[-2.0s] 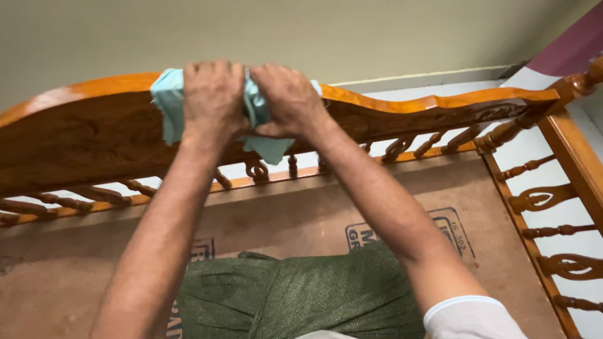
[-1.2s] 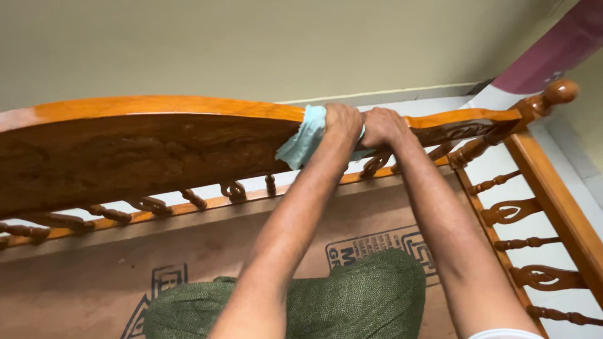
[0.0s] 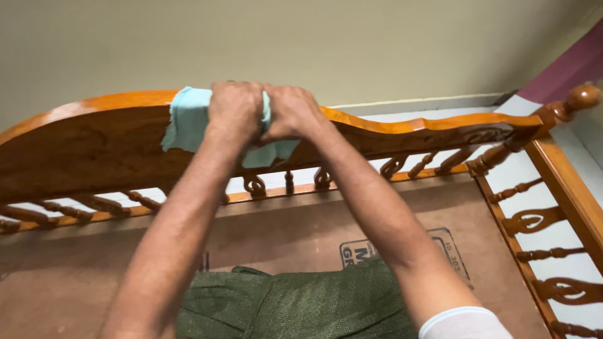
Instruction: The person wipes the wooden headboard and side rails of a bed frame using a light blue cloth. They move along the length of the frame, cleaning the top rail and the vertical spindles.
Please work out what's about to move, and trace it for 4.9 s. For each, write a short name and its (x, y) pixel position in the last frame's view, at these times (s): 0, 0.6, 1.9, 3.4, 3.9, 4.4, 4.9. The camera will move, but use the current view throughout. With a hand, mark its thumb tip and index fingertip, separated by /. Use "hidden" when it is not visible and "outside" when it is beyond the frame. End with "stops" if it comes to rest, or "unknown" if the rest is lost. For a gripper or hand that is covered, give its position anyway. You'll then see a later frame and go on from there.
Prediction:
light blue cloth: (240, 122) (363, 143) (355, 141) (175, 131) (318, 146) (370, 157) (244, 128)
left hand: (253, 119)/(252, 101) (367, 138)/(367, 130) (371, 131)/(371, 126) (190, 140)/(177, 112) (321, 141)/(320, 134) (370, 143)/(370, 136) (235, 143)/(236, 109)
right hand: (257, 140)/(258, 93) (380, 147)/(393, 127) (380, 147)/(388, 127) (214, 147)/(224, 116) (360, 157)/(376, 132) (398, 172)/(398, 117) (238, 151)/(237, 99)

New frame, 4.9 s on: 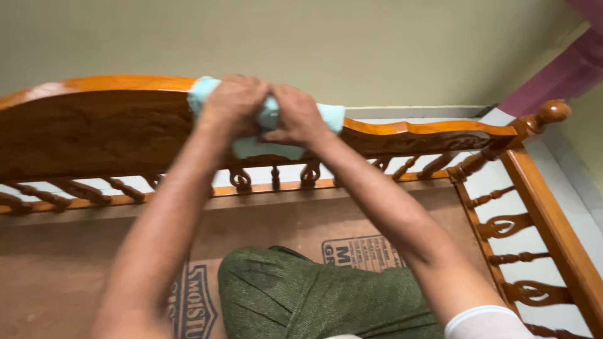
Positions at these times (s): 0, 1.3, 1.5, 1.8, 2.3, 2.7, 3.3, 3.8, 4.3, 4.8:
light blue cloth: (267, 115) (366, 147) (389, 148) (389, 151) (232, 116) (149, 117) (194, 131) (336, 152) (434, 162) (448, 166)
left hand: (255, 130)/(259, 96) (364, 136)/(361, 129) (386, 142)/(383, 136) (380, 145)/(379, 133) (223, 141)/(213, 88) (158, 140)/(111, 86) (206, 144)/(176, 109) (338, 143)/(336, 133) (417, 162)/(418, 152) (435, 160)/(434, 146)
right hand: (260, 138)/(265, 85) (380, 162)/(381, 134) (395, 156)/(401, 140) (377, 162)/(388, 136) (238, 157)/(239, 99) (154, 150)/(134, 95) (219, 151)/(218, 107) (362, 158)/(382, 139) (467, 162)/(486, 153) (458, 157)/(465, 127)

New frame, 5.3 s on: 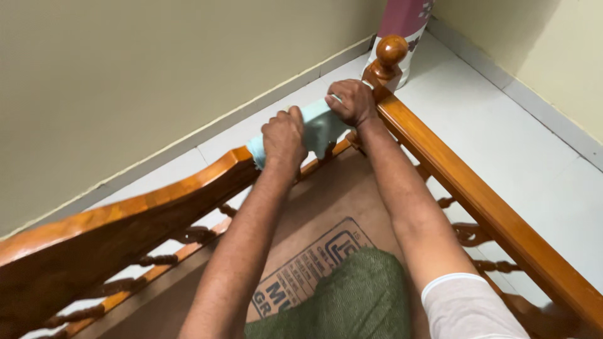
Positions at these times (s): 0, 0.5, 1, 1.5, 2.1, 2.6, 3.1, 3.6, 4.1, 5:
light blue cloth: (309, 127) (311, 130) (235, 166) (237, 168) (311, 139) (339, 138) (361, 129) (306, 151) (285, 152) (348, 129)
left hand: (296, 142)/(289, 119) (303, 127)/(303, 117) (206, 174)/(203, 165) (228, 169)/(227, 135) (323, 158)/(309, 130) (366, 110)/(356, 121) (405, 111)/(394, 118) (315, 143)/(300, 153) (294, 136)/(283, 139) (361, 137)/(365, 108)
right hand: (324, 98)/(331, 99) (327, 111)/(335, 99) (238, 168)/(216, 147) (260, 181)/(238, 143) (335, 142)/(362, 110) (371, 102)/(359, 117) (386, 112)/(398, 106) (302, 154)/(305, 157) (315, 142)/(304, 142) (330, 130)/(333, 124)

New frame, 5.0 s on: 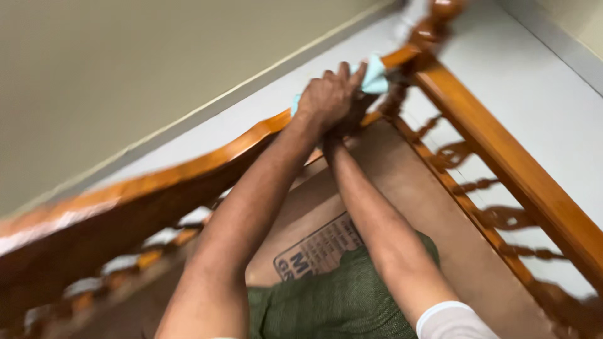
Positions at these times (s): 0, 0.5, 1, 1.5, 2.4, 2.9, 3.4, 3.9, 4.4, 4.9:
light blue cloth: (344, 89) (219, 173) outside outside outside outside outside outside outside outside
left hand: (354, 96)/(359, 62) (191, 179)/(191, 154) outside outside outside outside outside outside outside outside
right hand: (327, 91)/(331, 84) (201, 177)/(209, 160) outside outside outside outside outside outside outside outside

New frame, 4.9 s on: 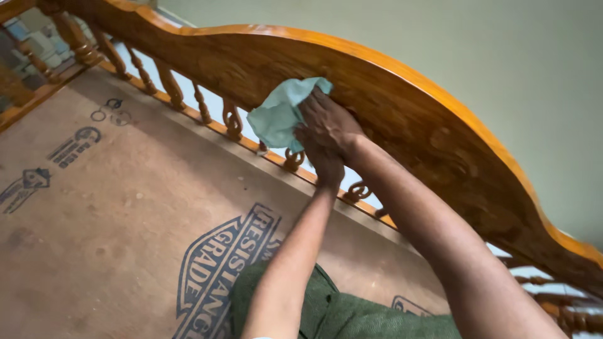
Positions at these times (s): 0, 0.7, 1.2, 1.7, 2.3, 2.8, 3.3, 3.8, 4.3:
light blue cloth: (287, 113) (320, 101) (336, 83) (415, 126) (493, 167) (488, 191) (463, 153) (397, 93) (511, 216)
left hand: (324, 134)/(296, 124) (292, 79)/(285, 79) (342, 46)/(342, 41) (440, 79)/(427, 65) (502, 77)/(538, 61) (477, 166)/(476, 153) (439, 115)/(450, 109) (369, 99)/(403, 51) (508, 211)/(521, 200)
right hand: (316, 133)/(302, 118) (352, 66)/(350, 49) (349, 72)/(358, 42) (456, 76)/(437, 85) (543, 138)/(556, 127) (497, 190)/(516, 165) (452, 146)/(485, 109) (394, 93)/(429, 56) (527, 227)/(558, 219)

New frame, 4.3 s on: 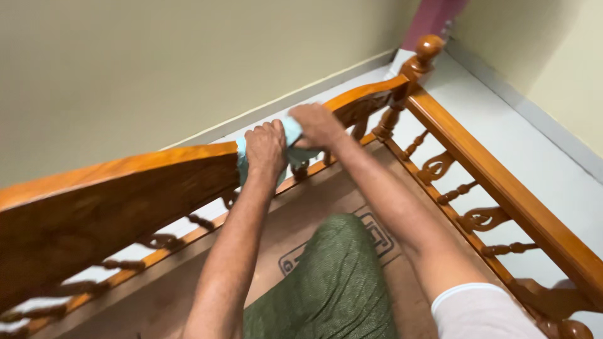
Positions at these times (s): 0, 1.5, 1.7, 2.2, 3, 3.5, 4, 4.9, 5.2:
light blue cloth: (280, 148) (364, 109) (388, 99) (391, 92) (372, 104) (373, 103) (437, 43) (424, 69) (420, 62)
left hand: (276, 146)/(272, 131) (362, 103)/(356, 97) (384, 89)/(381, 89) (394, 84)/(392, 84) (392, 86)/(380, 63) (364, 74)/(355, 82) (421, 3)/outside (426, 22)/(427, 31) (425, 28)/(418, 33)
right hand: (296, 143)/(299, 121) (375, 103)/(381, 80) (407, 100)/(414, 62) (393, 90)/(397, 67) (390, 89)/(393, 76) (394, 68)/(399, 74) (453, 13)/outside (440, 27)/(430, 32) (428, 52)/(431, 45)

